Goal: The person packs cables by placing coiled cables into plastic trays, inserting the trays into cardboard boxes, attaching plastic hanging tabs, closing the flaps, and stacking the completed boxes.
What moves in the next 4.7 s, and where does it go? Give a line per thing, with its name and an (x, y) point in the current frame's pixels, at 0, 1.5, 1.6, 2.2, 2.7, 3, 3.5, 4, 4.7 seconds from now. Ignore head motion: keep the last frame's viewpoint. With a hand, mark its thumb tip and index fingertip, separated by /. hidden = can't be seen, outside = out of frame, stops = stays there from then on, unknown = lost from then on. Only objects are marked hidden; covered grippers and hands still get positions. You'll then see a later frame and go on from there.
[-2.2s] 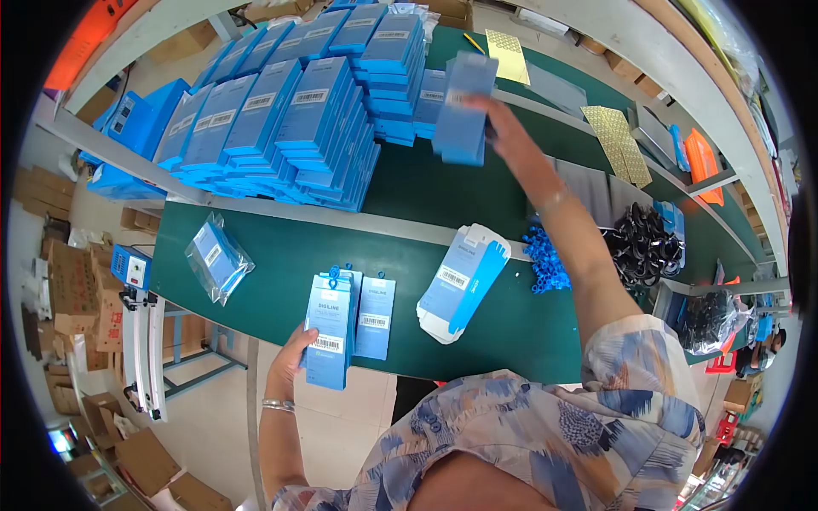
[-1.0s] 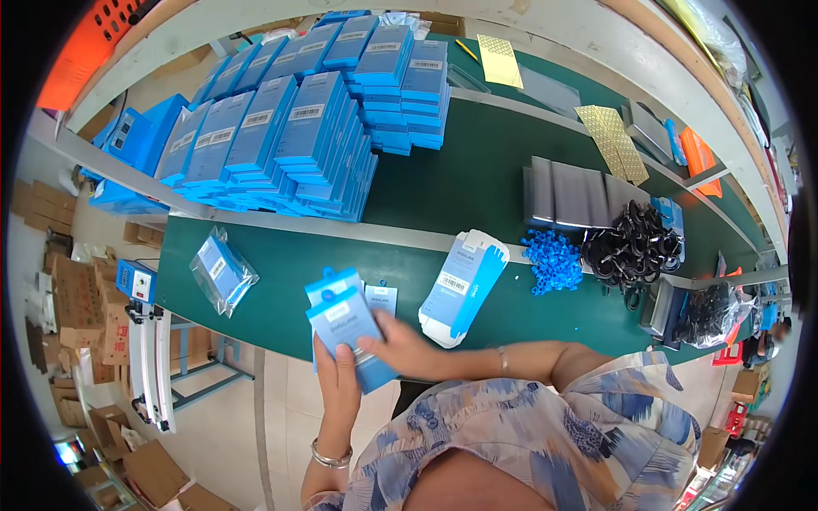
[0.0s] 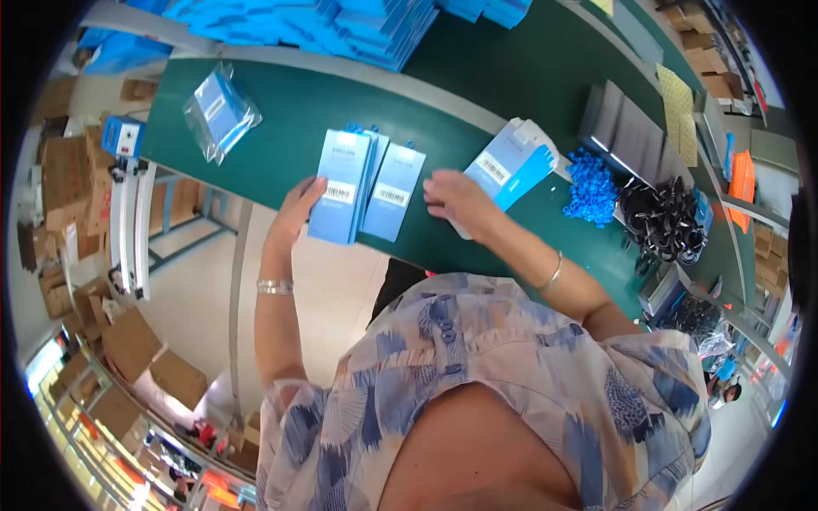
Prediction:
bunch of packed blue boxes: (343, 187) (462, 54) (470, 57) (561, 77) (556, 65) (560, 57) (550, 8) outside (552, 19)
left hand: (327, 180)/(322, 181) (478, 50)/(458, 57) (485, 53)/(464, 58) (572, 80)/(532, 61) (557, 52)/(539, 51) (550, 58)/(539, 58) (530, 46)/(525, 48) (412, 105)/(417, 95) (402, 179)/(401, 159)
right hand: (425, 183)/(427, 181) (480, 55)/(475, 56) (489, 59)/(481, 60) (577, 79)/(564, 77) (565, 86)/(553, 86) (564, 75)/(554, 73) (562, 19)/(559, 25) outside (579, 7)/outside

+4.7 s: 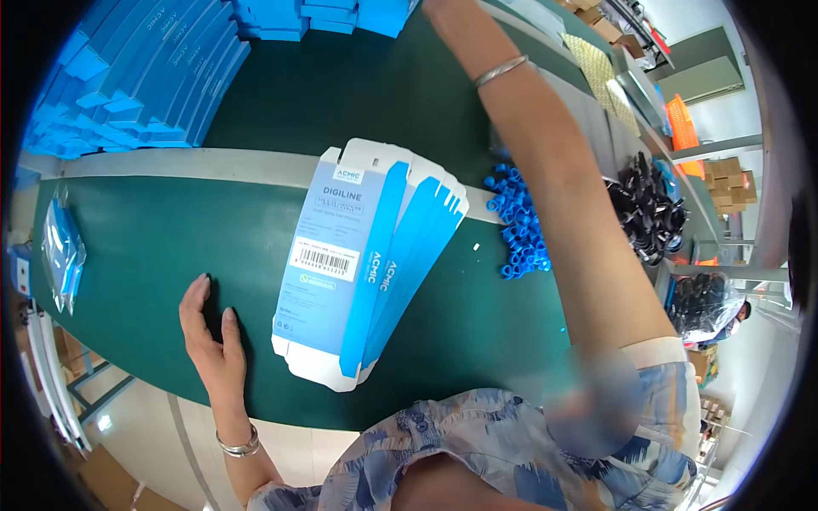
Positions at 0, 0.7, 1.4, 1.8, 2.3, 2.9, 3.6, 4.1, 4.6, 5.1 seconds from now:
blue Digiline cardboard box: (326, 261) (326, 261) (326, 261) (326, 261) (326, 261) (319, 274) (597, 311) (578, 332) (546, 345) (523, 379)
left hand: (223, 313)/(210, 284) (229, 317)/(214, 292) (238, 398)/(228, 375) (449, 398)/(453, 388) (430, 388)/(430, 376) (382, 264)/(273, 213) (597, 339)/(596, 290) (599, 330)/(597, 287) (573, 325)/(557, 308) (541, 362)/(523, 351)
right hand: outside (701, 350)/(701, 340) (652, 467)/(655, 463) (577, 354)/(581, 354) (602, 315)/(599, 317) (579, 321)/(580, 323) (601, 313)/(588, 296) (578, 347)/(570, 328) (562, 346)/(542, 342) (561, 276)/(566, 269)

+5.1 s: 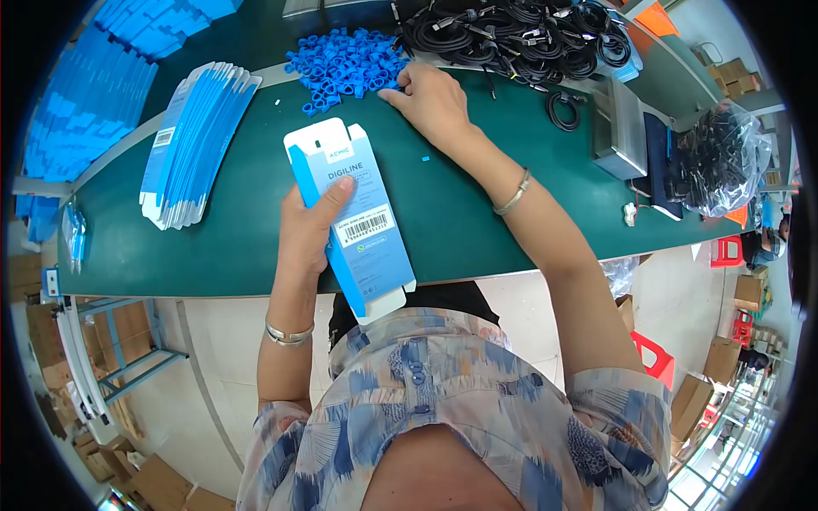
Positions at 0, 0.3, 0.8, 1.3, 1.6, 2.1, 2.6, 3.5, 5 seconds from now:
blue Digiline cardboard box: (353, 220) (345, 221) (352, 222) (359, 224) (389, 235) (405, 268) (399, 306) (385, 306) (391, 307)
blue plastic hanging tab: (399, 89) (429, 109) (424, 120) (419, 118) (380, 153) (402, 222) (389, 228) (372, 238) (385, 229)
left hand: (345, 181)/(341, 182) (336, 183)/(328, 181) (343, 181)/(335, 179) (348, 182)/(337, 175) (397, 220)/(363, 179) (411, 278)/(382, 229) (413, 291)/(382, 236) (342, 243)/(348, 222) (356, 265)/(357, 244)
right hand: (393, 98)/(409, 93) (426, 110)/(439, 97) (437, 126)/(447, 111) (425, 125)/(430, 121) (398, 163)/(406, 158) (418, 236)/(432, 234) (408, 256)/(417, 254) (391, 259)/(395, 214) (398, 271)/(406, 224)

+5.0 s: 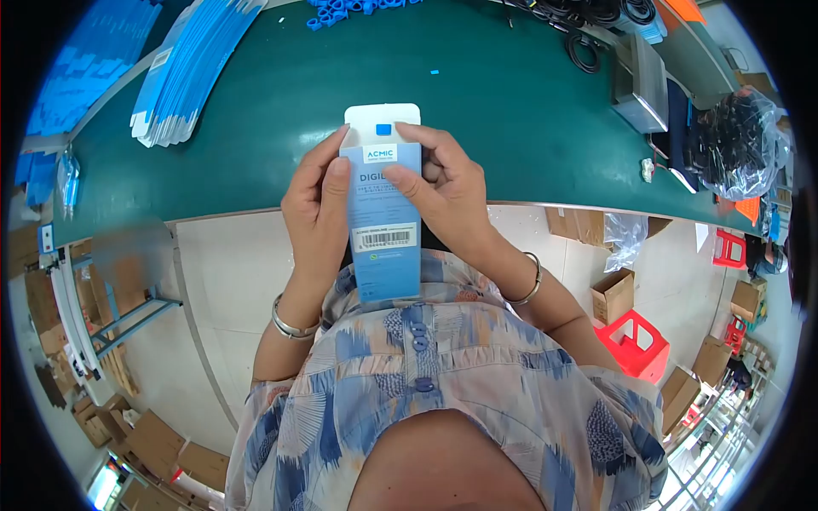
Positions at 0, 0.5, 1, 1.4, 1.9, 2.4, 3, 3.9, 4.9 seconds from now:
blue Digiline cardboard box: (383, 211) (384, 226) (384, 229) (388, 156) (388, 173) (373, 142) (310, 63) (286, 75) (286, 75)
blue plastic hanging tab: (383, 129) (384, 140) (378, 149) (380, 135) (383, 116) (386, 96) hidden hidden hidden
large stack of clear plastic trays: (642, 84) (642, 84) (642, 84) (642, 84) (642, 84) (642, 84) (642, 84) (600, 112) (630, 76)
left hand: (346, 163)/(350, 143) (347, 159)/(351, 148) (363, 169)/(360, 154) (401, 190)/(342, 120) (402, 192)/(357, 109) (397, 163)/(357, 80) (236, 112)/(133, 114) (578, 113)/(576, 94) (470, 102)/(468, 86)
right hand: (395, 179)/(408, 129) (406, 159)/(402, 147) (392, 170)/(382, 156) (394, 121)/(379, 101) (397, 134)/(383, 112) (391, 162)/(397, 100) (365, 129)/(348, 70) (598, 149)/(638, 122) (651, 90)/(653, 83)

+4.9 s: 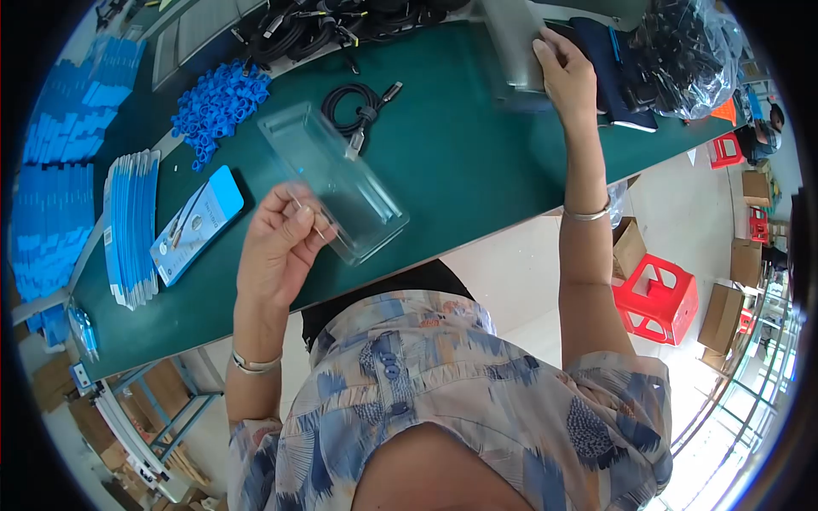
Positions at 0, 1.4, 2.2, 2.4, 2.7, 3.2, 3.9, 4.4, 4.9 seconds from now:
large stack of clear plastic trays: (518, 45) (530, 54) (482, 45) (479, 63) (481, 61) (516, 32) (497, 55) stops
small stack of clear plastic trays: hidden hidden hidden hidden hidden (354, 94) (522, 18) (449, 75) (449, 75)
clear plastic tray: (335, 181) (315, 199) stops
clear plastic tray: hidden (370, 127) (469, 130) stops
clear plastic tray: hidden hidden hidden hidden hidden hidden (247, 178) (262, 258) (304, 258)
coiled black cable: (354, 110) (354, 110) (354, 110) (354, 110) (354, 110) (354, 110) (354, 110) (345, 107) (375, 107)
left hand: (310, 217)/(309, 194) (365, 174)/(362, 159) (464, 89)/(451, 78) (463, 106)/(453, 99) (470, 104)/(461, 98) (345, 116)/(339, 118) (237, 217)/(234, 217) (255, 295)/(252, 279) (316, 291)/(300, 257)
right hand: (544, 51)/(546, 38) (565, 61)/(574, 46) (514, 76)/(548, 28) (510, 94)/(540, 46) (531, 75)/(548, 38) (543, 29)/(573, 19) (519, 19)/(535, 6) (342, 147)/(344, 126) (392, 90)/(387, 76)

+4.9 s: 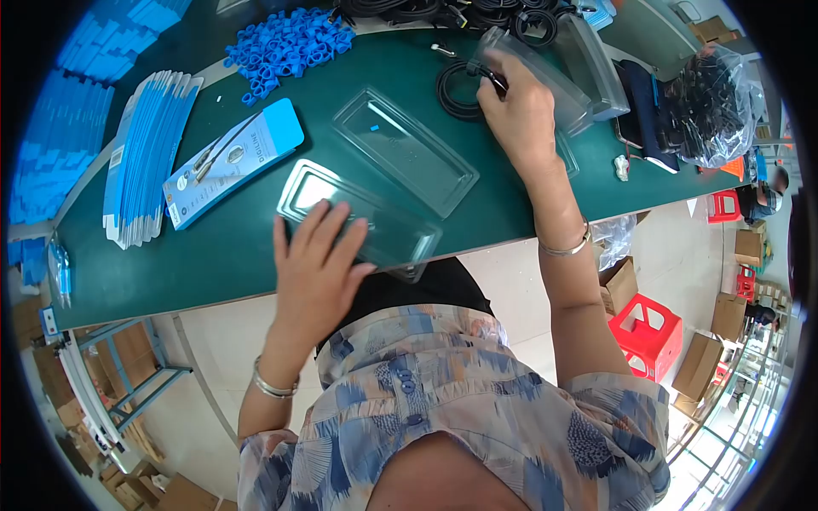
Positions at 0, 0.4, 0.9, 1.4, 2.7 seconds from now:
clear plastic tray: (362, 220) (384, 219) (384, 219) (372, 203) (417, 148)
coiled black cable: (468, 88) (392, 209) (350, 264) (374, 199) (416, 131)
left hand: (363, 261)/(358, 218) (389, 214)/(366, 155) (329, 248)/(325, 242) (354, 226)/(361, 190) (272, 172)/(237, 122)
right hand: (491, 77)/(490, 63) (402, 186)/(386, 153) (353, 275)/(342, 242) (398, 223)/(388, 181) (439, 196)/(442, 149)

